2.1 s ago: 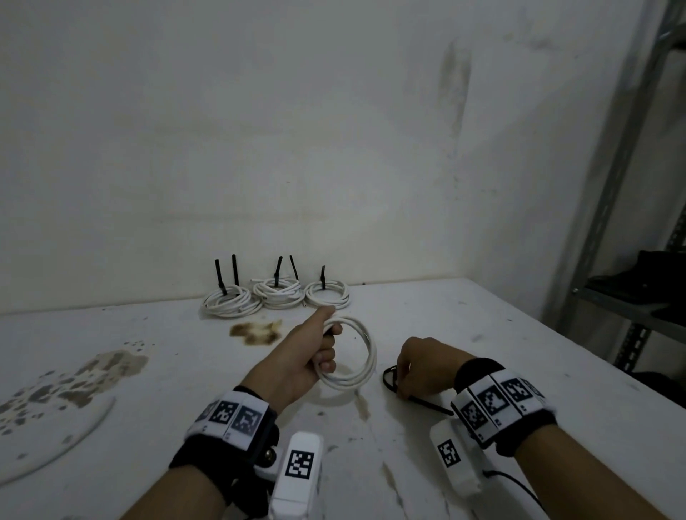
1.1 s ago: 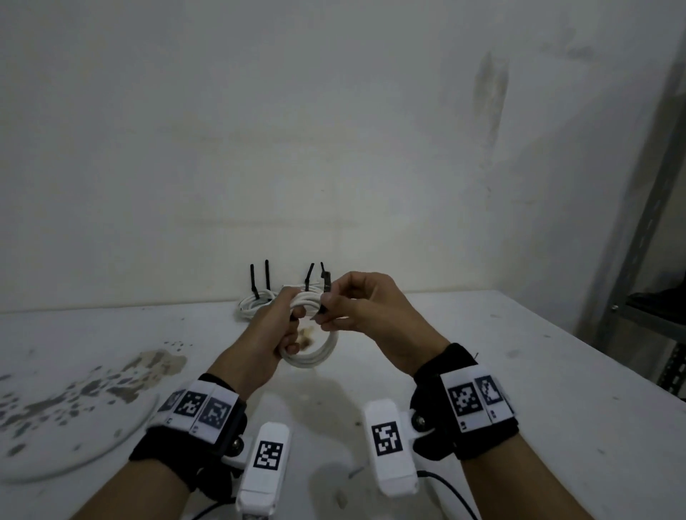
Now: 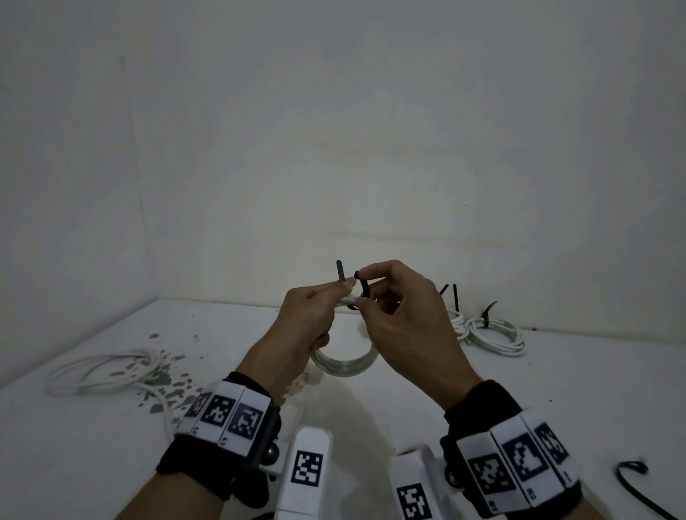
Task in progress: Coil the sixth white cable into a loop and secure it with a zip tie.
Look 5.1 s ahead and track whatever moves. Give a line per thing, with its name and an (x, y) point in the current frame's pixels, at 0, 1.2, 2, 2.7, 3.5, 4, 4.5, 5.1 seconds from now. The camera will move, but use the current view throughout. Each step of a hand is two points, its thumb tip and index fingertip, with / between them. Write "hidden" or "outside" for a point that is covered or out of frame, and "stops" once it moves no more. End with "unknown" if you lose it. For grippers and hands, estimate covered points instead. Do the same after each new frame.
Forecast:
white cable coil: (345, 341) (335, 350) (323, 356) (328, 361) (323, 348) (373, 354) (366, 347) (429, 357)
black zip tie: (361, 288) (370, 320) (363, 325) (365, 341) (392, 315) (411, 297) (414, 304) (417, 309)
left hand: (351, 283)/(355, 295) (367, 308)/(384, 303) (357, 316)/(372, 314) (375, 311)/(379, 333) (320, 290)/(329, 315) (368, 296)/(380, 312) (344, 285)/(352, 304) (397, 345)/(412, 350)
right hand: (357, 298)/(357, 276) (384, 286)/(377, 282) (374, 297)/(368, 296) (371, 310)/(369, 316) (329, 319)/(344, 334) (441, 243)/(447, 267) (364, 287)/(386, 258) (446, 353)/(452, 357)

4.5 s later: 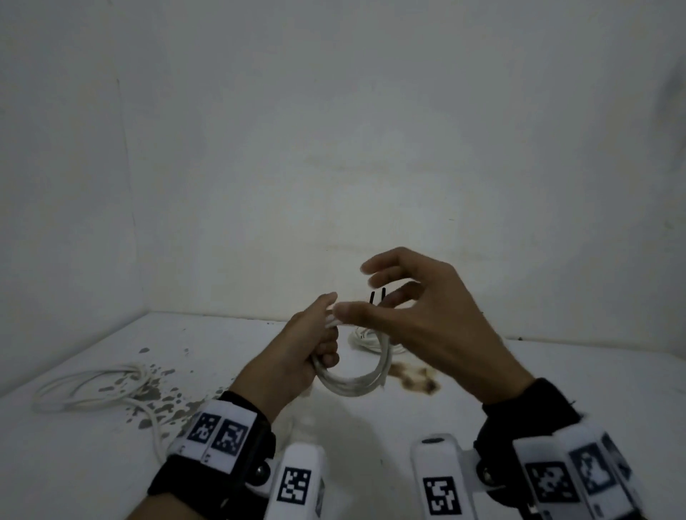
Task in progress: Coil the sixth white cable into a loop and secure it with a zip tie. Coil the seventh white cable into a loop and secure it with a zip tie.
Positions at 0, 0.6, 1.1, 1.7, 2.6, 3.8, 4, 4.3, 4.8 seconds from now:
white cable coil: (353, 359) (414, 368) (490, 345) (488, 338) stops
black zip tie: (399, 316) (403, 322) (486, 311) (479, 305) (472, 305) stops
white cable: (99, 388) (99, 388) (99, 388) (99, 388) (99, 388) (168, 349) (214, 323) (277, 337) (342, 321)
left hand: (333, 298)/(339, 317) (384, 357)/(398, 361) (474, 341)/(479, 342) (468, 336)/(480, 340) (160, 365)/(164, 368) (175, 368)/(150, 375) (215, 345)/(187, 360) (257, 319)/(247, 316) (333, 296)/(345, 292)
right hand: (348, 302)/(369, 273) (432, 364)/(437, 368) (505, 364)/(510, 363) (505, 335)/(508, 341) (198, 444)/(216, 431) (257, 341)/(263, 350) (283, 314)/(307, 323) (362, 318)/(379, 328) (359, 306)/(363, 311)

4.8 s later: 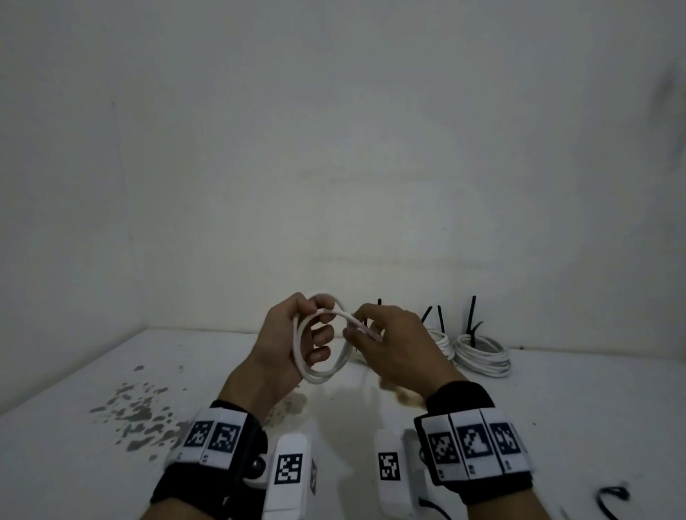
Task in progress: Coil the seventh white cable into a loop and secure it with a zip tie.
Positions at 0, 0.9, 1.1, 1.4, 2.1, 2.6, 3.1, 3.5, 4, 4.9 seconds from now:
white cable: (325, 339) (293, 351) (305, 328) (324, 323) (305, 296) (286, 334) (296, 373) (329, 349) (335, 341) (351, 338)
left hand: (318, 312)/(331, 307) (287, 291)/(303, 310) (285, 273)/(301, 291) (291, 269)/(323, 295) (241, 273)/(250, 292) (266, 280)/(285, 279) (303, 333)/(310, 360) (319, 310)/(307, 355) (296, 279)/(297, 329) (331, 284)/(306, 325)
right hand: (345, 321)/(350, 326) (275, 395)/(302, 328) (305, 329)/(326, 309) (356, 315)/(340, 323) (291, 333)/(292, 355) (276, 386)/(278, 373) (290, 395)/(278, 365) (343, 323)/(369, 330) (337, 328)/(328, 334) (345, 323)/(352, 334)

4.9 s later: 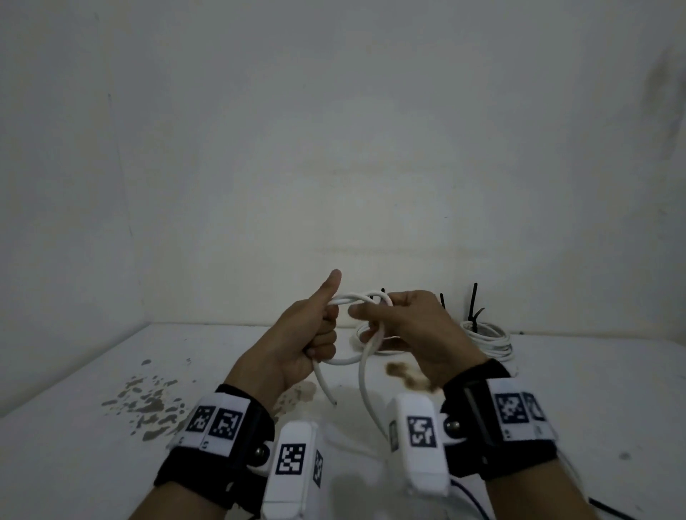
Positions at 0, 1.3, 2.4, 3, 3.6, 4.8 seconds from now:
white cable: (354, 329) (341, 329) (308, 308) (291, 299) (329, 323) (339, 323)
left hand: (342, 270)/(319, 312) (316, 289)/(299, 328) (270, 287)/(271, 306) (260, 279)/(260, 285) (325, 294)/(342, 315) (309, 276)/(298, 313)
right hand: (357, 308)/(364, 319) (406, 278)/(426, 314) (396, 276)/(410, 297) (338, 352)/(332, 340) (312, 329)/(309, 334) (395, 282)/(379, 284)

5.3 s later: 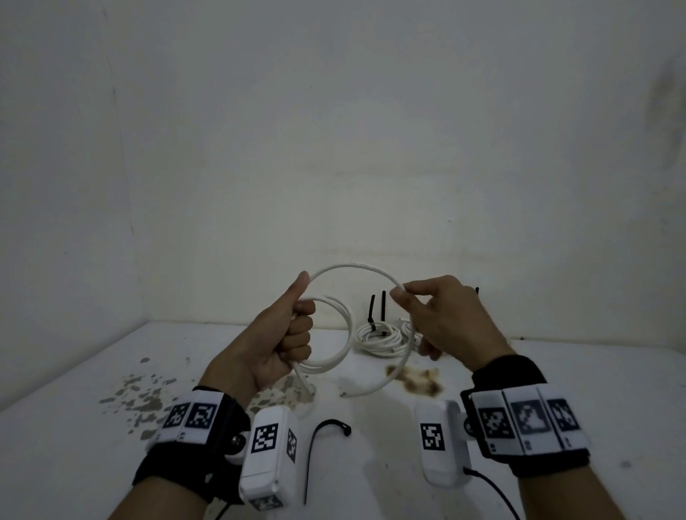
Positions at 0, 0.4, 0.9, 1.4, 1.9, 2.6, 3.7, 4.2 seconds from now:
white cable: (338, 329) (359, 337) (354, 338) (344, 325) (278, 317) (288, 315) (329, 345) (341, 341)
left hand: (310, 274)/(298, 311) (339, 285)/(324, 324) (329, 288)/(317, 325) (317, 272)/(304, 308) (243, 292)/(230, 312) (236, 292)/(236, 301) (338, 297)/(365, 320) (321, 273)/(343, 327)
right hand: (395, 281)/(394, 289) (418, 277)/(402, 320) (400, 298)/(384, 330) (349, 347)/(356, 329) (397, 315)/(373, 311) (323, 385)/(300, 367) (330, 313)/(338, 326) (343, 310)/(344, 306)

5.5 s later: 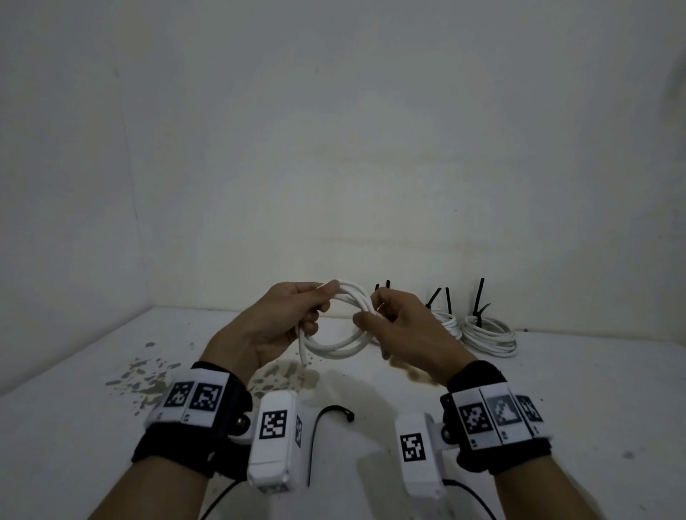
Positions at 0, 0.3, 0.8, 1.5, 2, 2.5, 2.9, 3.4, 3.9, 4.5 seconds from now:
white cable: (337, 319) (344, 332) (372, 310) (363, 309) (363, 316) (341, 341) (343, 339) (356, 322) (353, 334) (308, 337)
left hand: (337, 282)/(342, 295) (340, 269)/(342, 309) (344, 269)/(361, 299) (347, 272)/(354, 282) (336, 284)/(353, 297) (340, 297)/(346, 320) (336, 290)/(340, 314) (347, 279)/(355, 301) (339, 296)/(346, 312) (301, 296)/(296, 323)
right hand: (357, 315)/(364, 319) (359, 305)/(366, 317) (379, 279)/(368, 285) (372, 280)/(375, 292) (384, 282)/(373, 294) (355, 295)/(354, 309) (353, 298)/(358, 313) (373, 277)/(371, 292) (365, 290)/(358, 307) (333, 417)/(335, 402)

